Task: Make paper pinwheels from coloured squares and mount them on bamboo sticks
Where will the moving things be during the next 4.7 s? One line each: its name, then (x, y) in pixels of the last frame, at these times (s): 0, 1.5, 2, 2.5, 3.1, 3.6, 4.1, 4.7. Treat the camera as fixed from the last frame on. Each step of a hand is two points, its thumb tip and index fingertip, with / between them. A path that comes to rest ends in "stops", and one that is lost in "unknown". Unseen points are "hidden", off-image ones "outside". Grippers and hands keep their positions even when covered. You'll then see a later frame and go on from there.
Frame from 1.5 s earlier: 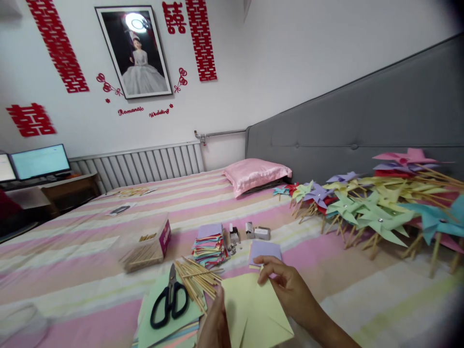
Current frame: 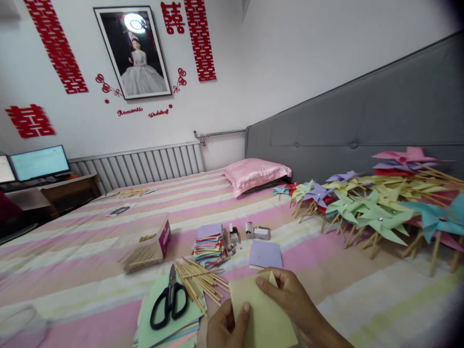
yellow paper square: (261, 311) (256, 316) (252, 308) (248, 307) (240, 299) (237, 300) (241, 303) (256, 275)
right hand: (258, 277)/(255, 284) (254, 287)/(252, 289) (257, 278)/(254, 279) (257, 282)/(255, 272) (254, 281)/(254, 281) (253, 283)/(251, 283) (252, 293)/(250, 289) (264, 267)/(262, 263)

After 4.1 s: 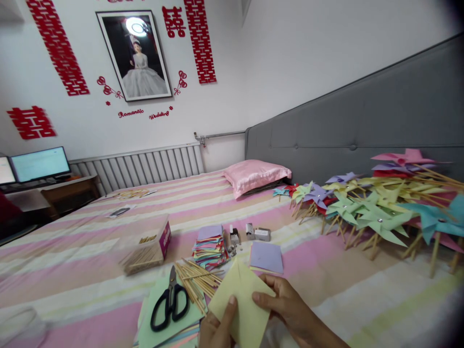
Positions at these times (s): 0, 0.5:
yellow paper square: (242, 304) (257, 276)
right hand: (253, 294)/(251, 290) (265, 268)/(263, 264)

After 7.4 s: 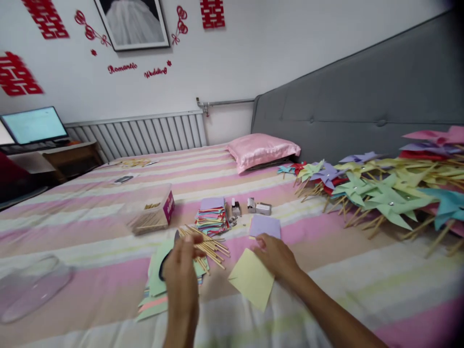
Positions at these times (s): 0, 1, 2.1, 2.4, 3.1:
yellow paper square: (252, 278) (261, 293) (249, 290) stops
left hand: (198, 240)/(209, 244) (246, 272)/(251, 284) (242, 272)/(245, 274) (243, 272)/(247, 275) (247, 276)/(251, 271)
right hand: (256, 246)/(256, 243) (267, 270)/(261, 270) (270, 299)/(263, 302) (266, 300)/(264, 303) (260, 283)/(268, 286)

